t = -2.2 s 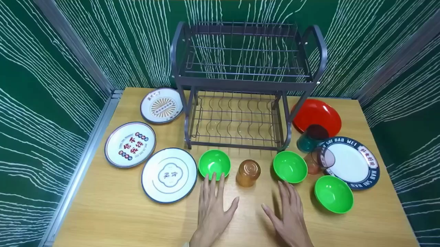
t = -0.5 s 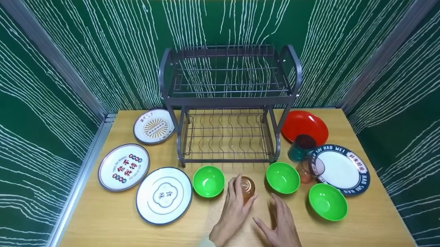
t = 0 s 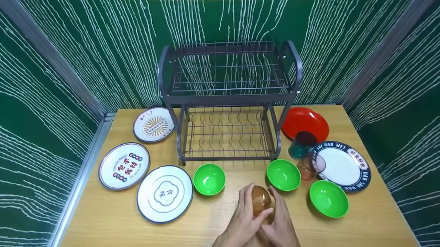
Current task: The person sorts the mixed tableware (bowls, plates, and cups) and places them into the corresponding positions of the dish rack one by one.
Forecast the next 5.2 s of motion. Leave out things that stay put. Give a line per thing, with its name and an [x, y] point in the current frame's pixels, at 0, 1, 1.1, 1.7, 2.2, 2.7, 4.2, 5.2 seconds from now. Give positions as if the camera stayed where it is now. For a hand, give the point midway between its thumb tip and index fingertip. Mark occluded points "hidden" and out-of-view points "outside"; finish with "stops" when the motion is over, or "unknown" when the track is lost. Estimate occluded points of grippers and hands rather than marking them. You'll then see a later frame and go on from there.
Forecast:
amber translucent cup: [261, 202] [259, 200] [258, 199] [251, 185] [249, 168] [236, 151] [211, 122] [204, 112]
left hand: [271, 193] [272, 195] [270, 193] [251, 184] [232, 184] [216, 180] [182, 120] [190, 117]
right hand: [271, 200] [266, 198] [265, 196] [256, 181] [253, 164] [242, 148] [217, 119] [211, 106]

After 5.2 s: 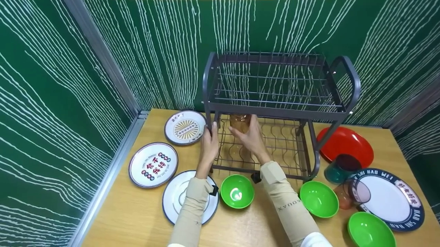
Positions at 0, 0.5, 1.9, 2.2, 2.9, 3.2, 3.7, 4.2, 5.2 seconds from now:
right hand: [248, 116] [244, 113] [240, 109] [240, 111] [243, 107] [247, 108] [259, 113] [260, 121] [278, 140]

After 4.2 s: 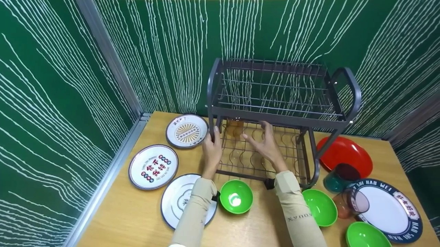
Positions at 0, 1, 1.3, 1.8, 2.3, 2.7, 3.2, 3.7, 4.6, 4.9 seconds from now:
left hand: [227, 132] [227, 132] [227, 132] [227, 132] [226, 134] [226, 134] [227, 133] [227, 133] [219, 137] [220, 140]
right hand: [262, 127] [278, 147] [289, 156] [305, 169] [329, 181] [352, 187] [363, 193] [359, 196] [359, 195] [363, 195]

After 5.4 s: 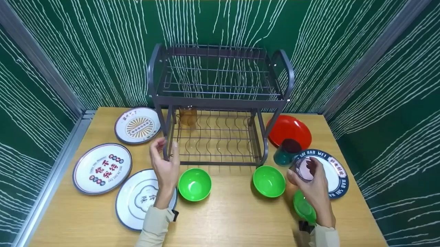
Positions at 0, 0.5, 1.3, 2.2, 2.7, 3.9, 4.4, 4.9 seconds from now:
pink translucent cup: [303, 171] [301, 172] [280, 177] [252, 187] [251, 188] [243, 179] [243, 176] [242, 162]
left hand: [179, 140] [199, 153] [236, 173] [259, 186] [260, 186] [255, 171] [258, 167] [257, 157]
right hand: [310, 163] [307, 165] [283, 169] [258, 179] [259, 179] [262, 181] [260, 180] [259, 170]

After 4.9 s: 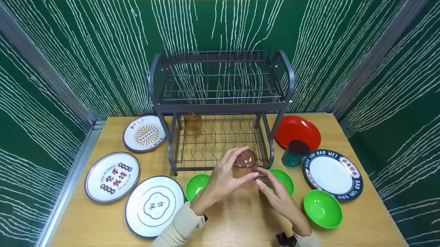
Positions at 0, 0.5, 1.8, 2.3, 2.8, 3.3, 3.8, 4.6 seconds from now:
pink translucent cup: [245, 167] [234, 150] [221, 122] stops
left hand: [261, 160] [248, 144] [233, 114] [232, 110] stops
right hand: [265, 174] [272, 164] [278, 137] stops

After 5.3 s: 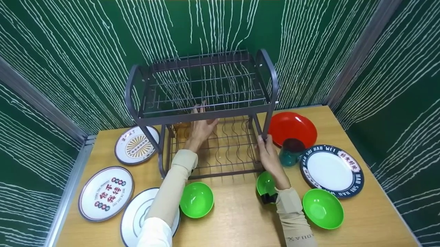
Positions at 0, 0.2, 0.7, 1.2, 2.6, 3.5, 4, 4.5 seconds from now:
teal translucent cup: [291, 152] [291, 152] [291, 152] [291, 152] [288, 152] [295, 157] [299, 156] [300, 158]
left hand: [220, 109] [219, 109] [220, 111] [225, 116] [254, 159] [266, 185] [268, 193] [270, 198]
right hand: [268, 137] [268, 137] [272, 138] [287, 139] [298, 142] [306, 147] [311, 150] [311, 153]

